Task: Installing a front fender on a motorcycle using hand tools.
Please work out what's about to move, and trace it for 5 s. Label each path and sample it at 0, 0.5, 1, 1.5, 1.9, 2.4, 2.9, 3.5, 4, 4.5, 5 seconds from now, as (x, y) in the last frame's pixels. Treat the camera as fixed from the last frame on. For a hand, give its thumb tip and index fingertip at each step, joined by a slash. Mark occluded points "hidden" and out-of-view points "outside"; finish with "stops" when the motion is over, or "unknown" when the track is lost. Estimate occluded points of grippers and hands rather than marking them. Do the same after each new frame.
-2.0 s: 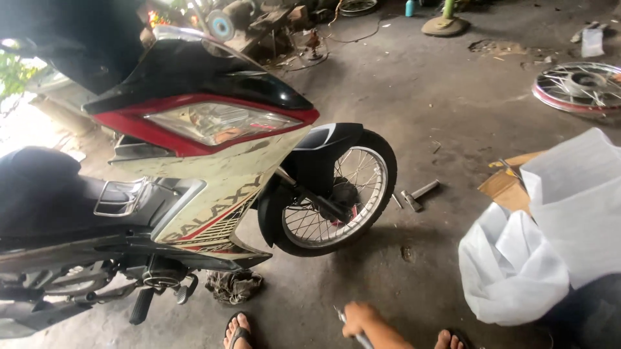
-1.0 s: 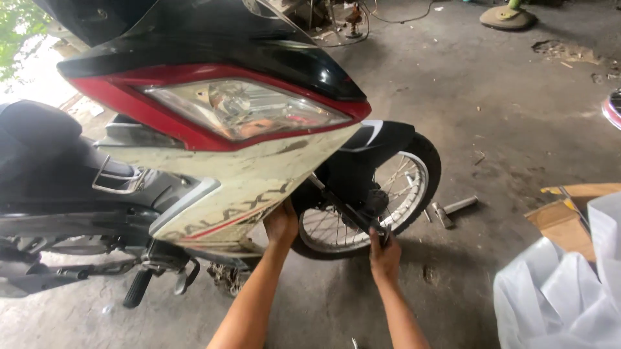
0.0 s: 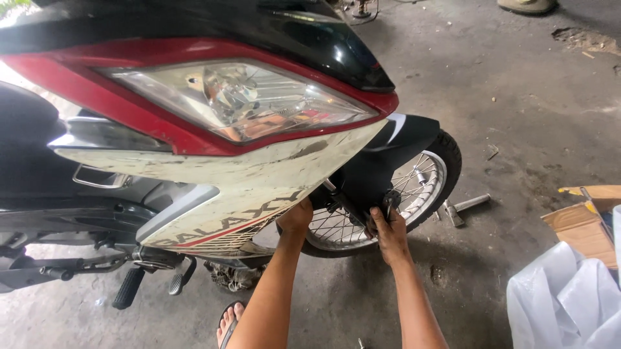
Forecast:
black front fender: (372, 167) (369, 166) (365, 155) (407, 147) (415, 154) (409, 153) (411, 152) (415, 153) (412, 151) stops
small combination wrench: (389, 210) (398, 251) (404, 305) (412, 304) (409, 316) stops
small dark bolt: hidden hidden hidden hidden (442, 322) (435, 291) (426, 252) (402, 207) (409, 201) (407, 203) (403, 203)
left hand: (304, 191)/(296, 185) (325, 217)/(314, 208) (354, 207)/(352, 193) (384, 206)/(371, 198) (419, 148)/(415, 127) (427, 143)/(398, 114) (433, 153)/(403, 115) (436, 150)/(402, 118) stops
right hand: (373, 209)/(373, 217) (409, 239)/(402, 245) (404, 310)/(407, 316) (422, 309)/(434, 305) (441, 320)/(448, 319) (417, 317)/(422, 315) (424, 253)/(425, 252) (407, 214)/(412, 207) (409, 206)/(416, 202) (405, 204)/(414, 202) (404, 201)/(405, 209)

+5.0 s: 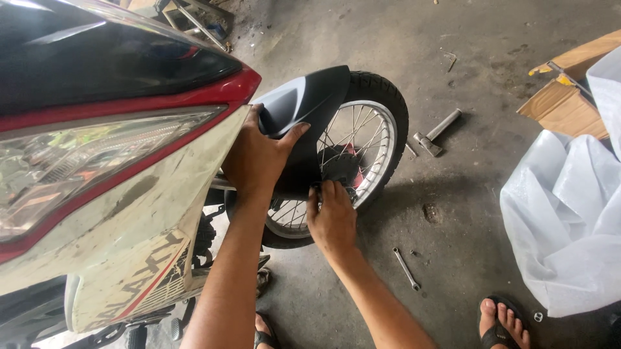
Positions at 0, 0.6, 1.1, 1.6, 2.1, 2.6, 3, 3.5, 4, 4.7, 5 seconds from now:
black front fender: (299, 131) (300, 135) (300, 142) (304, 142) (297, 147) stops
silver impact screwdriver: (401, 323) (401, 323) (401, 323) (381, 305) (331, 244) (326, 232) (329, 231) (327, 230) (324, 232) (333, 232) (329, 234)
right hand: (312, 186)/(321, 192) (315, 184)/(322, 192) (354, 245)/(365, 254) (382, 321)/(391, 313) (343, 250)/(352, 231) (340, 239)/(347, 230) (345, 240)/(359, 214) (343, 231)/(358, 226) (346, 228)/(354, 232) (351, 230)/(357, 223) (350, 227)/(359, 222)

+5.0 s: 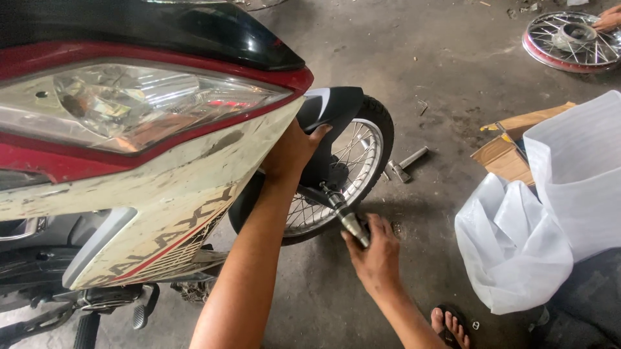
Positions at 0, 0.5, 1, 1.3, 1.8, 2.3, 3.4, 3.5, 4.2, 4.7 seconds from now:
black front fender: (319, 145) (321, 145) (320, 147) (321, 147) (321, 147) (320, 146) (321, 139) (322, 143) (304, 135) (304, 135)
silver impact screwdriver: (350, 222) (352, 220) (351, 221) (347, 222) (350, 216) (349, 216) (352, 200) (357, 199) (349, 173) (353, 163)
left hand: (331, 128)/(290, 102) (331, 128)/(295, 101) (329, 129)/(290, 104) (330, 129)/(292, 105) (330, 128)/(293, 104) (331, 127)/(294, 104) (326, 122)/(291, 96) (323, 123)/(293, 100) (391, 197)/(389, 186) (396, 180)/(393, 170)
right hand: (359, 223)/(363, 222) (356, 227)/(355, 228) (361, 223)/(368, 216) (353, 227)/(359, 225) (362, 220)/(367, 213) (359, 218)/(363, 223) (345, 207)/(352, 202) (345, 201)/(359, 195) (399, 143)/(387, 157) (409, 130)/(395, 137)

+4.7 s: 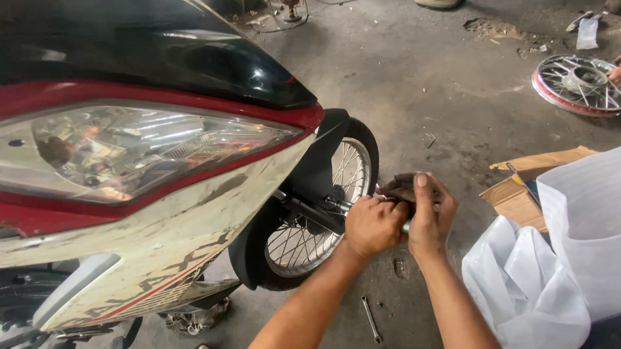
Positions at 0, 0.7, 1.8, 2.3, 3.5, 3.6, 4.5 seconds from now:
silver impact screwdriver: (361, 213) (373, 209) (372, 208) (368, 208) outside outside outside
small dark bolt: (378, 303) (378, 303) (378, 303) (378, 303) hidden hidden (318, 237)
left hand: (404, 223)/(401, 213) (403, 233)/(400, 224) (399, 226)/(393, 220) (393, 228)/(394, 215) outside outside (288, 216)/(270, 195)
right hand: (421, 176)/(405, 181) (436, 170)/(408, 184) (439, 176)/(418, 187) (429, 184)/(412, 193) (383, 297)/(389, 286) (383, 308)/(387, 293) (317, 240)/(324, 230)

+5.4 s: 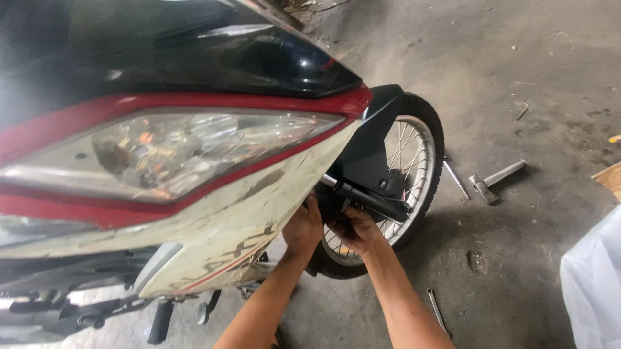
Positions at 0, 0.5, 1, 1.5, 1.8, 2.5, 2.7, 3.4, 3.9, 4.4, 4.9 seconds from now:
right hand: (344, 205)/(337, 198) (345, 207)/(339, 199) (347, 208)/(343, 203) (344, 208)/(345, 205) (344, 207)/(343, 204) (343, 206)/(338, 209) (346, 207)/(341, 213) (346, 207)/(345, 214) (345, 208)/(348, 218) (344, 208)/(341, 214) (341, 210)/(342, 218)

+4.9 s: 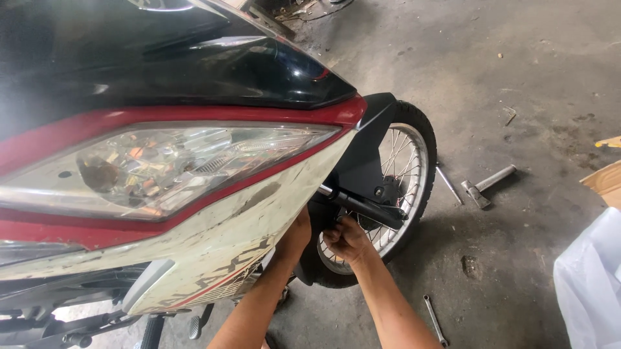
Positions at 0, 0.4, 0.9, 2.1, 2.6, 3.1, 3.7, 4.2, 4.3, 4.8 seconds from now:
small combination wrench: (435, 320) (435, 320) (435, 320) (435, 320) (435, 320) (424, 302) (340, 233) (332, 237) (331, 237) (334, 243)
left hand: (303, 203)/(303, 195) (303, 207)/(299, 196) (298, 207)/(296, 190) (296, 204)/(291, 189) (299, 194)/(283, 183) (295, 211)/(288, 190) (301, 208)/(296, 189) (301, 204)/(296, 189) (300, 207)/(295, 189) (303, 206)/(301, 191)
right hand: (340, 216)/(340, 224) (342, 215)/(339, 221) (339, 215)/(338, 221) (336, 213)/(339, 223) (341, 286)/(346, 293) (420, 303)/(431, 297) (344, 224)/(345, 222) (337, 219)/(337, 209) (338, 219)/(338, 209) (328, 234)/(326, 233)

